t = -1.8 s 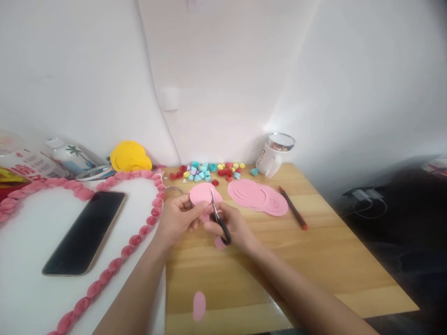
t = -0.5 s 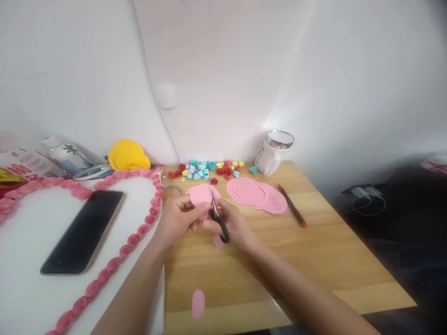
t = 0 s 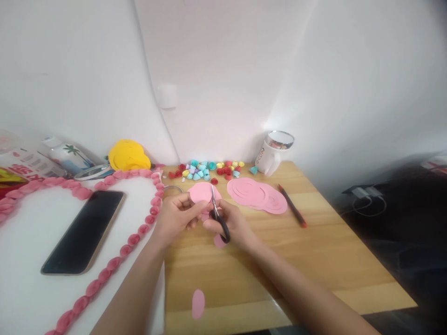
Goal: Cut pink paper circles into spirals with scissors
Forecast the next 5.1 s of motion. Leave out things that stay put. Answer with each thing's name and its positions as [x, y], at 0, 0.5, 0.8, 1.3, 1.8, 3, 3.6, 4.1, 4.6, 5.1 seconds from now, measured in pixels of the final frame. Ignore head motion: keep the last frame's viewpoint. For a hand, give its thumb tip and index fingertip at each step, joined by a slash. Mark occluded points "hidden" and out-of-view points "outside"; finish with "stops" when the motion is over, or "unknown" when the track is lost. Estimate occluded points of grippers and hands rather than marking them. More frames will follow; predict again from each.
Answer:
left hand: [207, 202]/[204, 210] [205, 201]/[199, 211] [203, 201]/[197, 206] [206, 199]/[199, 215] [205, 201]/[196, 215] [206, 200]/[200, 215] [206, 200]/[198, 216] [205, 200]/[197, 213] [202, 196]/[196, 212] [209, 202]/[201, 219]

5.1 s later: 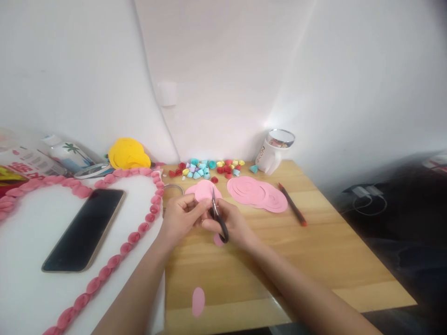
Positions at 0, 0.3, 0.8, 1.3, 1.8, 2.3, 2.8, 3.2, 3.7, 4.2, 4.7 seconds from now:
left hand: [209, 201]/[201, 217] [208, 200]/[201, 215] [205, 199]/[199, 212] [208, 198]/[202, 214] [210, 200]/[203, 216] [205, 198]/[201, 212] [201, 195]/[199, 208] [207, 199]/[203, 215] [207, 198]/[203, 214] [203, 196]/[200, 211] [199, 193]/[198, 206]

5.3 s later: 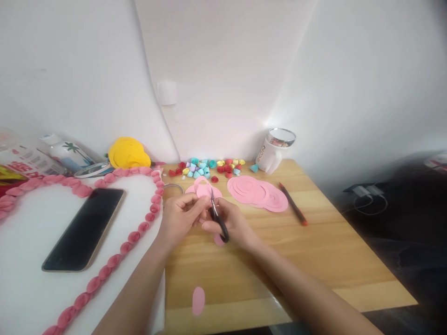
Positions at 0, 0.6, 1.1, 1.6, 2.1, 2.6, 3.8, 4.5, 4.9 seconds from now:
black-handled scissors: [215, 214] [216, 213] [215, 213] [215, 212] [237, 193] [236, 193] [241, 192] [248, 190] [240, 191]
pink paper circle: [203, 192] [205, 190] [205, 191] [202, 193] [195, 202] [202, 210] [219, 190] [238, 187] [240, 186]
small pink paper oval: hidden hidden hidden hidden [194, 190] [222, 267] stops
left hand: [208, 198]/[203, 215] [205, 197]/[203, 209] [202, 196]/[201, 207] [203, 198]/[203, 209] [194, 195]/[193, 204] [198, 207]/[191, 203] [204, 195]/[195, 187] [205, 209]/[209, 214] [204, 212]/[207, 214]
right hand: [201, 229]/[209, 215] [201, 225]/[210, 216] [201, 229]/[211, 217] [201, 224]/[207, 216] [221, 193]/[226, 192] [222, 196]/[227, 188] [228, 189]/[233, 186] [237, 183]/[242, 177] [227, 189]/[231, 182]

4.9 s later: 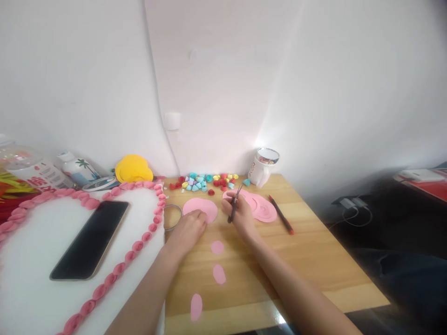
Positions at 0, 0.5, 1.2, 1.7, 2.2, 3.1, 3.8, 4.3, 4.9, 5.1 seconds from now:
black-handled scissors: [234, 203] [233, 204] [224, 208] [232, 204] [216, 220] stops
pink paper circle: [200, 208] [201, 207] [192, 190] [211, 203] [197, 193] [197, 194] [200, 196] [200, 194] [198, 199] [198, 199]
left hand: [203, 222]/[206, 224] [201, 221]/[207, 222] [190, 199]/[187, 198] [210, 213]/[209, 218] [200, 204]/[200, 213] [202, 205]/[201, 217] [204, 207]/[201, 215] [203, 206]/[200, 214] [206, 211]/[201, 213] [207, 211]/[203, 215]
right hand: [223, 201]/[227, 195] [222, 202]/[226, 196] [213, 212]/[215, 206] [217, 207]/[221, 200] [206, 232]/[205, 221] [205, 227]/[208, 222] [205, 225]/[209, 220] [205, 225]/[210, 222] [203, 229]/[210, 219] [205, 228]/[211, 218]

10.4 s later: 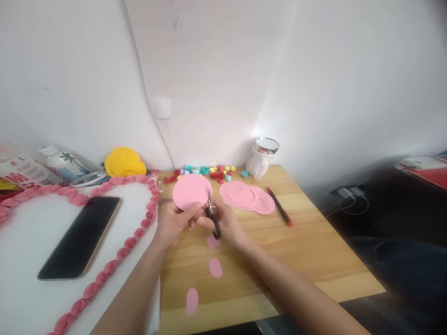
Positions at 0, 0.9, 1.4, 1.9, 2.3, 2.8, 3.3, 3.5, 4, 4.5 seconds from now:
left hand: [200, 205]/[197, 215] [199, 205]/[196, 217] [198, 202]/[193, 213] [200, 205]/[194, 217] [200, 205]/[194, 217] [197, 203]/[191, 215] [194, 199]/[190, 209] [200, 202]/[195, 213] [203, 207]/[198, 217] [201, 206]/[198, 215]

